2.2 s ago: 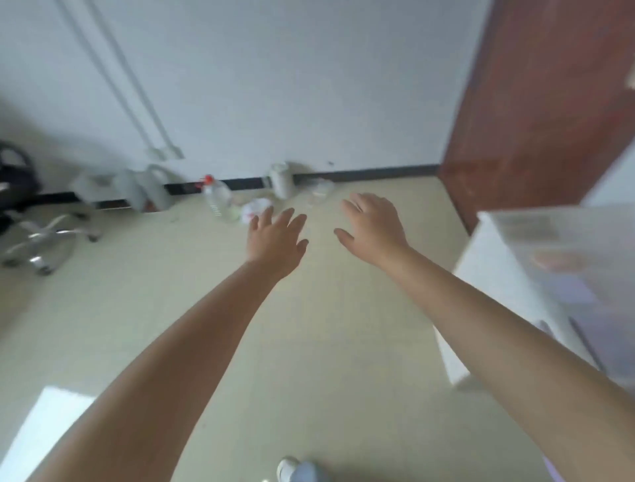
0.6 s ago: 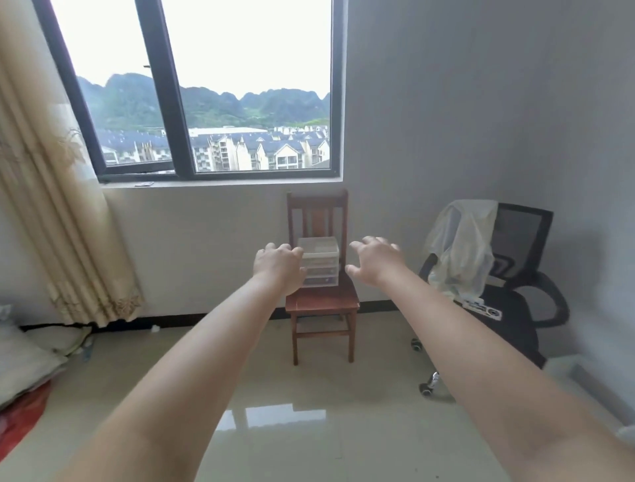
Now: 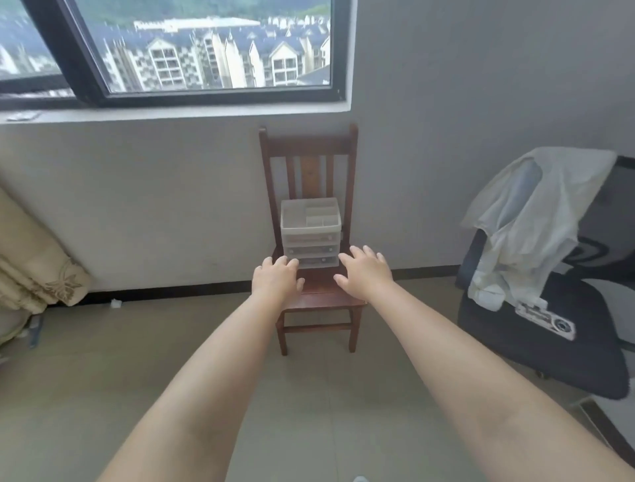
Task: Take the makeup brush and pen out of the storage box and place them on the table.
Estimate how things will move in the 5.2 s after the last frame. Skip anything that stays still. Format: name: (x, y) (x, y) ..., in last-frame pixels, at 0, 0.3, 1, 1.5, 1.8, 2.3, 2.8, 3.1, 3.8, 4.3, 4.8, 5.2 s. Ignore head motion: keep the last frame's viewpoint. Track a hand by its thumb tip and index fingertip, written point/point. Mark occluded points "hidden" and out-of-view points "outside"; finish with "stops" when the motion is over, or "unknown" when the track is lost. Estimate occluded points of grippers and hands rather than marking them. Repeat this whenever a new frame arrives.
clear plastic drawer: (313, 250) (313, 250) (308, 246) (315, 252) (312, 259) (312, 253) (311, 246) (309, 247) (306, 242) (306, 240) (311, 234) (311, 234)
bunch of makeup brushes: hidden hidden hidden (299, 219) (299, 219) (299, 219) (299, 219) (299, 219) (300, 230) (300, 213) (328, 228) (334, 231)
bunch of makeup pencils and navy and pink tubes: hidden hidden hidden hidden (290, 193) (290, 193) (290, 193) (290, 193) (290, 193) (290, 193) (302, 203) (317, 208)
left hand: (301, 274)/(293, 261) (289, 243)/(283, 238) (283, 233)/(280, 235) (280, 237)/(280, 235) (278, 241)/(279, 229) (281, 261)/(281, 264) (284, 256)/(284, 260) (284, 255)/(283, 259) (282, 253)/(279, 259) (281, 252)/(279, 256) (301, 248)/(301, 241) (316, 254)/(313, 252)
right hand: (334, 272)/(341, 253) (320, 238)/(325, 230) (312, 237)/(313, 240) (312, 252)/(314, 248) (308, 267)/(308, 265) (316, 262)/(313, 259) (317, 253)/(313, 254) (314, 245)/(316, 242) (312, 251)/(309, 251) (310, 246)/(309, 240) (334, 262)/(335, 256) (339, 264)/(341, 262)

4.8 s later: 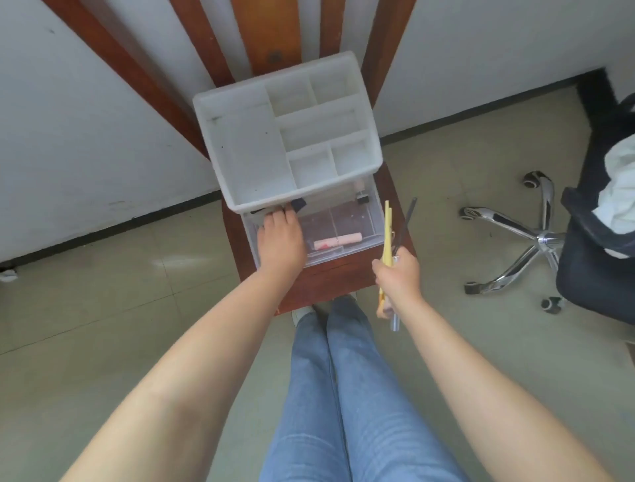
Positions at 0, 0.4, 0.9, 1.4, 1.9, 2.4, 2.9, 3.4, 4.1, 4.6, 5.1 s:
clear plastic drawer: (322, 229) (322, 229) (328, 220) (327, 221) (321, 227) (321, 228) (321, 231) (320, 232) (313, 207) stops
bunch of makeup brushes: (389, 263) (398, 247) (399, 250) (403, 248) (380, 260) (367, 266) (368, 269) (367, 271) (313, 247) (335, 231) hidden
bunch of makeup pencils and navy and pink tubes: (293, 207) (357, 225) (376, 211) (385, 210) (340, 230) (311, 242) (318, 233) (323, 231) (207, 236) (221, 219) outside
left hand: (293, 233)/(284, 205) (329, 240)/(321, 228) (334, 230)/(331, 223) (345, 211)/(358, 199) (317, 241)/(313, 231) (289, 247)/(292, 239) (295, 239)/(294, 226) (296, 236)/(298, 221) (229, 269)/(220, 246) (231, 221)/(226, 202) (573, 189)/(589, 162)
right hand: (376, 259)/(384, 261) (388, 260)/(389, 253) (394, 258)/(386, 261) (393, 251)/(386, 256) (378, 281)/(376, 264) (375, 287)/(371, 269) (371, 291)/(369, 271) (371, 294)/(368, 274) (354, 270)/(337, 251) (348, 231)/(343, 219) outside

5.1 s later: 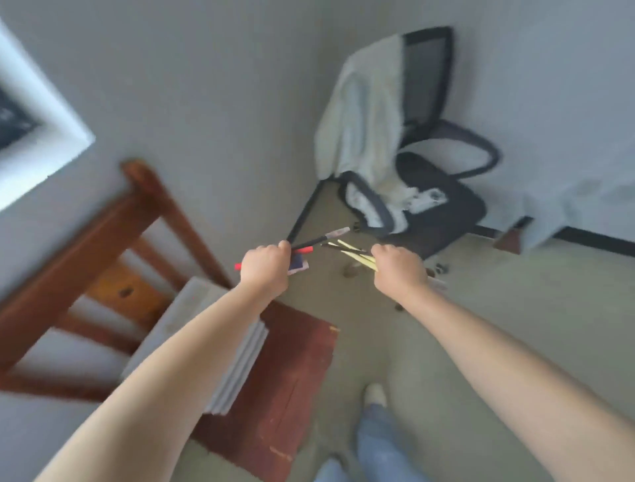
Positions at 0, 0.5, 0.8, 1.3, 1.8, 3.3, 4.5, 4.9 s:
bunch of makeup brushes: (369, 258) outside hidden hidden hidden hidden hidden hidden
bunch of makeup pencils and navy and pink tubes: (296, 257) outside hidden hidden hidden hidden hidden hidden
left hand: (282, 262)/(280, 251) outside unknown
right hand: (381, 266)/(376, 254) outside unknown

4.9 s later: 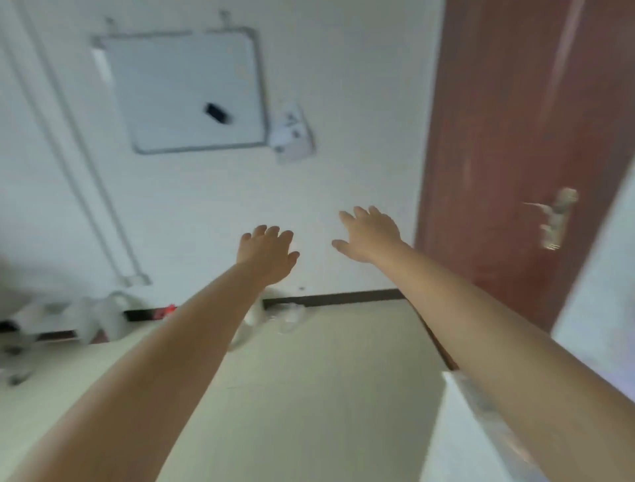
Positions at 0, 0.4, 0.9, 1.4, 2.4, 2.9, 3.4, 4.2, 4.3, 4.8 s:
left hand: (297, 247)/(288, 229) outside outside outside outside outside outside outside outside outside
right hand: (331, 238)/(341, 212) outside outside outside outside outside outside outside outside outside

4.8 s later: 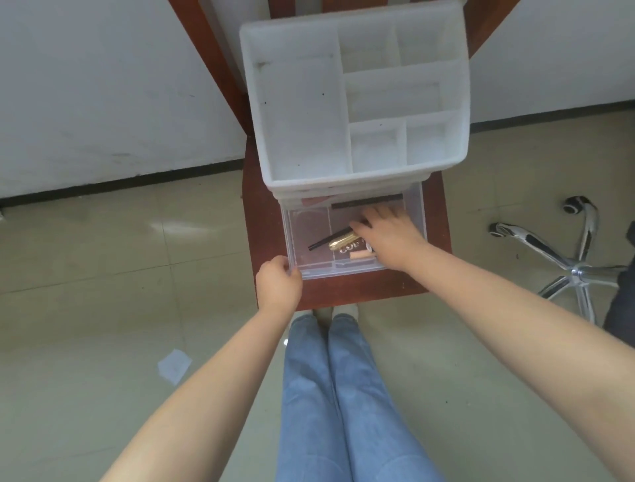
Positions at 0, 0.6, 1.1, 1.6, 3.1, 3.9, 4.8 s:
clear plastic drawer: (354, 238) (354, 237) (354, 236) (359, 236) (359, 236) (361, 209) hidden
bunch of gold mascara and makeup pens: (349, 238) (352, 238) (401, 229) (408, 263) (426, 260) (344, 223) outside
bunch of cosmetics with black-capped white tube: (382, 248) (382, 248) (382, 248) (382, 248) (382, 229) (287, 252) outside
left hand: (288, 267)/(290, 272) (290, 265)/(287, 268) (301, 256)/(301, 244) (339, 225)/(332, 187) (376, 225)/(377, 215) (272, 247)/(261, 237) outside
right hand: (377, 241)/(350, 217) (378, 228)/(362, 222) (416, 237)/(415, 230) (402, 274)/(403, 280) (411, 283)/(418, 282) (358, 242)/(354, 231) outside

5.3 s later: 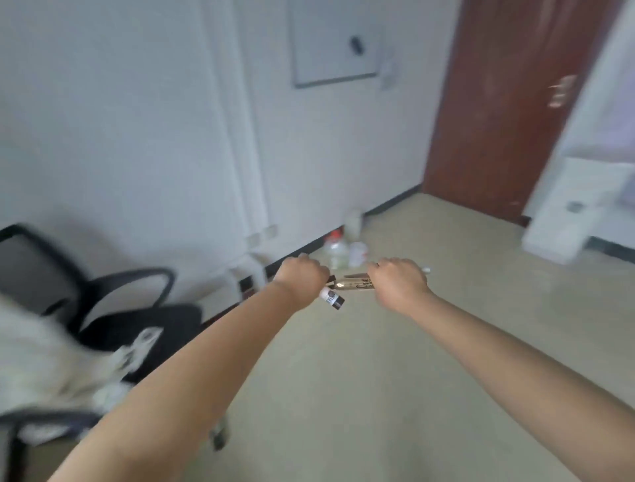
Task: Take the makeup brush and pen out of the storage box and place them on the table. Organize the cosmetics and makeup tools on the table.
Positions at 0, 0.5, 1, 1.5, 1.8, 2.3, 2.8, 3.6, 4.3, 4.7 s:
bunch of gold mascara and makeup pens: (357, 282) outside outside outside outside outside outside outside stops
bunch of cosmetics with black-capped white tube: (331, 297) (631, 188) outside outside outside outside outside (630, 152) stops
left hand: (312, 279)/(317, 273) (620, 168)/(620, 166) outside outside outside outside (629, 146)/(623, 150) (630, 156)/(621, 158) (611, 152)/(608, 153) (591, 154)/(581, 158)
right hand: (384, 278)/(373, 269) outside outside outside outside outside outside outside outside (613, 155)/(613, 158)

